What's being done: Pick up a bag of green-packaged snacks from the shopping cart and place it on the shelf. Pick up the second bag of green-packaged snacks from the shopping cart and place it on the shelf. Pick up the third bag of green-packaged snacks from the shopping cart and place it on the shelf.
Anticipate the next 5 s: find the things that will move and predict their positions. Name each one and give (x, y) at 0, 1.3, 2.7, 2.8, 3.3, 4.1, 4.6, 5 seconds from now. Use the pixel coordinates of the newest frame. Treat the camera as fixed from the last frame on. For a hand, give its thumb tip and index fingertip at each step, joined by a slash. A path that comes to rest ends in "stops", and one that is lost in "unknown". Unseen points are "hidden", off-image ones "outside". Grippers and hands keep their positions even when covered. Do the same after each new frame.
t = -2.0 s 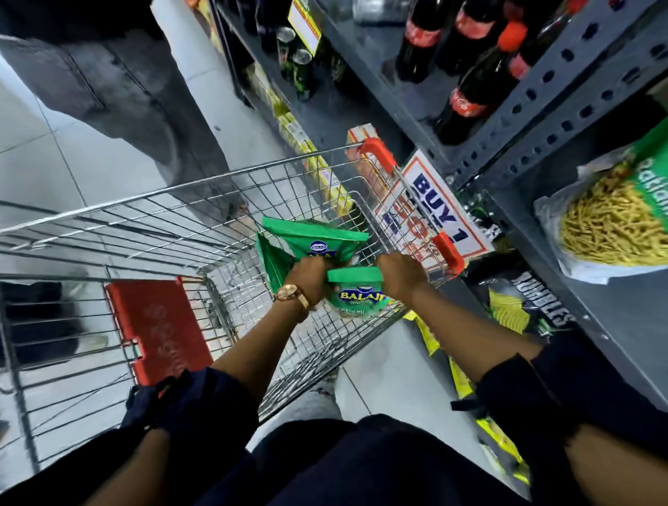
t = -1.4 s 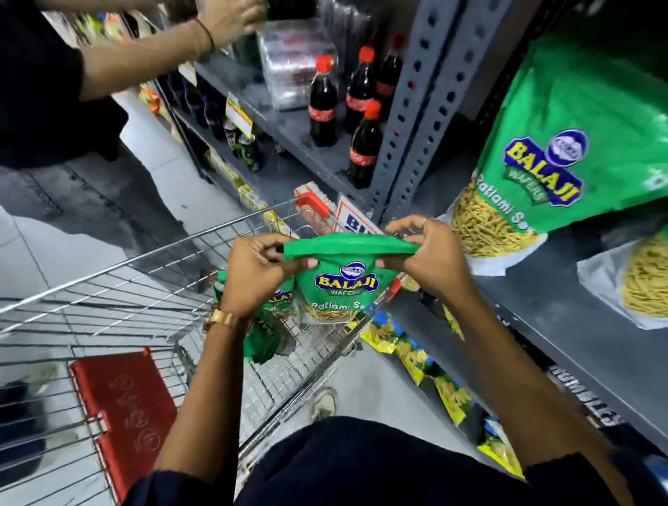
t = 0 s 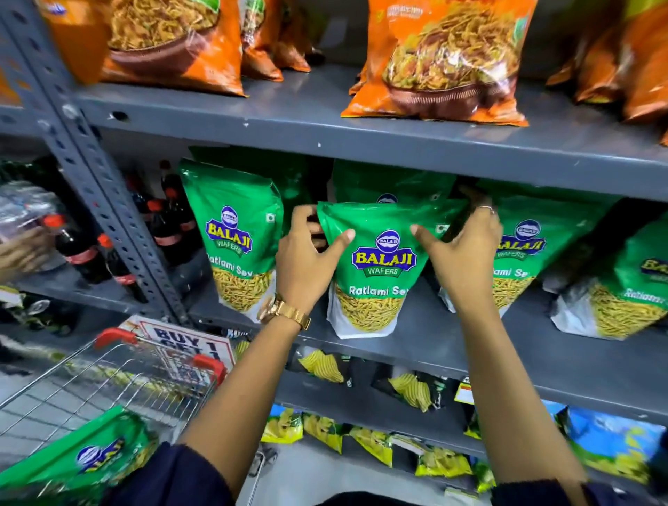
green Balaji snack bag: (89, 457) (88, 455) (188, 327) (245, 326) (519, 308) (516, 287) (503, 296) (503, 296)
left hand: (355, 231)/(324, 213) (12, 490)/(36, 477) (171, 363)/(165, 336) (229, 360)/(222, 335) (523, 334)/(507, 317) (499, 306)/(497, 283) (376, 332)/(372, 318) (66, 412)/(65, 404)
right hand: (406, 229)/(450, 202) (127, 452)/(131, 427) (191, 314)/(207, 314) (261, 314)/(259, 307) (562, 292)/(554, 280) (552, 296)/(568, 279) (408, 354)/(417, 325) (147, 443)/(142, 407)

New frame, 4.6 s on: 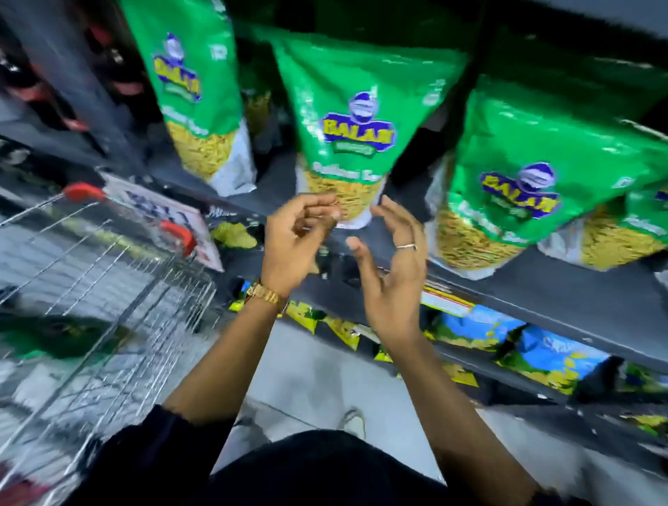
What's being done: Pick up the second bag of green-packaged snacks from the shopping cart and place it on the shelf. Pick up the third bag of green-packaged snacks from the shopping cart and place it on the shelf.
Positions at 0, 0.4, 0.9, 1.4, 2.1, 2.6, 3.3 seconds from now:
green Balaji snack bag: (63, 337) (63, 337) (63, 337) (57, 336) outside (129, 131) outside
left hand: (334, 215)/(332, 199) (18, 243)/(15, 235) (70, 395)/(57, 382) (93, 329)/(94, 355) outside (97, 139)/(67, 193) outside/(577, 274)
right hand: (357, 237)/(374, 209) (103, 283)/(96, 252) (97, 332)/(84, 312) (69, 327)/(58, 324) (35, 251)/(46, 223) (137, 235)/(193, 182) (628, 348)/outside

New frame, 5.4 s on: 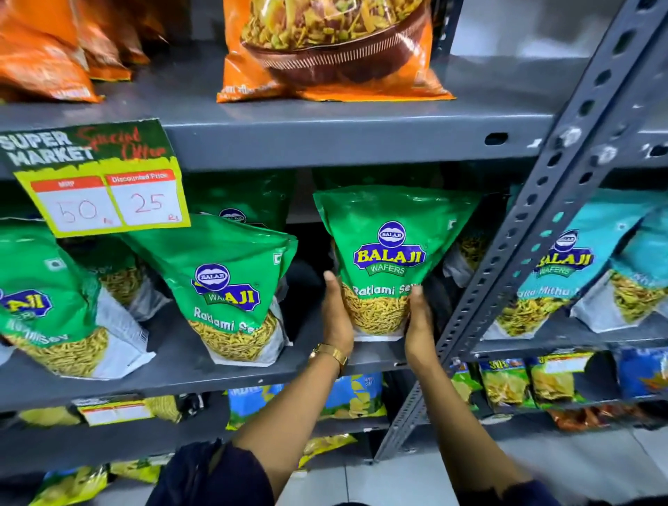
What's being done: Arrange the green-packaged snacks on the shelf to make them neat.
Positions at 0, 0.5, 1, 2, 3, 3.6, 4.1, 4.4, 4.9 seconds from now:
green Balaji snack bag: (52, 308) (52, 308) (52, 308) (52, 308) (76, 292) (72, 293) (95, 298) stops
green Balaji snack bag: (386, 261) (387, 260) (395, 274) (395, 274) (395, 274) (395, 274) (395, 274) hidden hidden
green Balaji snack bag: (224, 287) (224, 287) (224, 287) (279, 283) (353, 289) stops
left hand: (344, 267)/(367, 267) (333, 276)/(357, 274) (238, 385)/(239, 340) (205, 310)/(216, 293) outside/(46, 299) outside/(35, 304) outside outside outside
right hand: (401, 282)/(392, 277) (411, 278)/(420, 270) (278, 368)/(308, 324) (243, 304)/(272, 287) (6, 320)/(99, 289) (33, 316)/(72, 295) outside/(87, 312) outside outside

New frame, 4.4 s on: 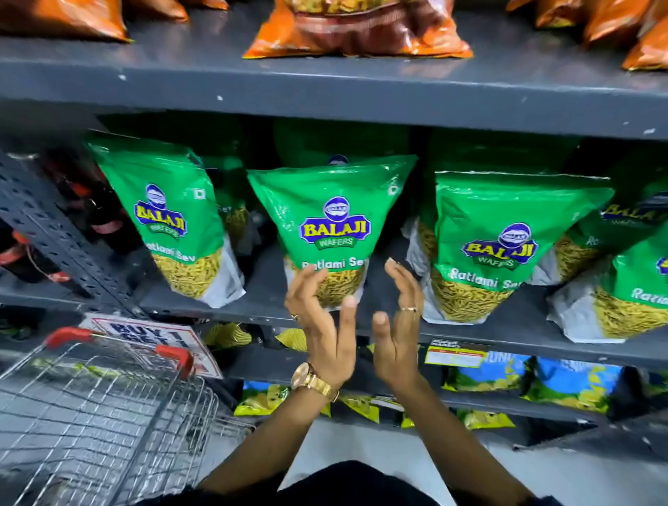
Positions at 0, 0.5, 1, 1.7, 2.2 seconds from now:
left hand: (347, 293)/(325, 268) (290, 248)/(303, 236) (283, 254)/(283, 237) (132, 229)/(160, 224) (127, 240)/(170, 238)
right hand: (379, 301)/(387, 264) (351, 252)/(351, 243) (350, 253)/(385, 246) (166, 255)/(234, 239) (163, 244)/(215, 225)

